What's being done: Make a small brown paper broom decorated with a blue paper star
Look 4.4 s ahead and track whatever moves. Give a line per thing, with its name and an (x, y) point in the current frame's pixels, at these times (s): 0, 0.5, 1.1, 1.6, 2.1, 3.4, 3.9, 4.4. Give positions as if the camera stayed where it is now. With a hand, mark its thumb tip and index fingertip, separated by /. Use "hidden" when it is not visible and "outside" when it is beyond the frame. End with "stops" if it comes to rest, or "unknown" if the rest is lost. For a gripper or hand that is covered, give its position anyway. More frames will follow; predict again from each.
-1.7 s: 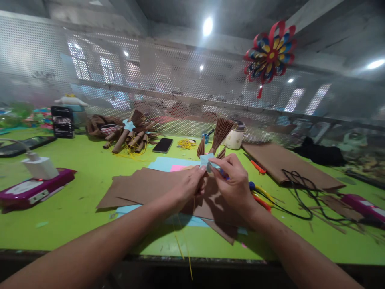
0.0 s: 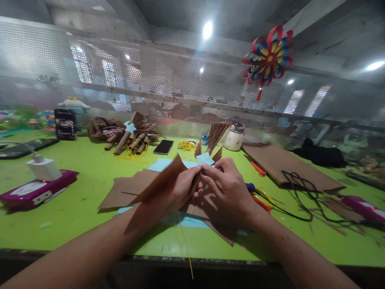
brown paper broom with yellow string: (206, 161) (200, 154) (205, 154) (206, 157) (204, 158) (189, 161) (195, 158) (196, 160)
blue hot glue gun: hidden (231, 179) (231, 179) (231, 179) (231, 179) (259, 159) (221, 159) (221, 167)
brown paper sheet: hidden (159, 187) (160, 190) (160, 189) (157, 188) (149, 175) (150, 180) (149, 178)
right hand: (209, 179)/(202, 170) (221, 162)/(218, 165) (214, 165)/(211, 168) (225, 160)/(222, 155) (229, 158)/(230, 170) (250, 162)/(245, 162) (223, 167)/(221, 176) (222, 174)/(223, 184)

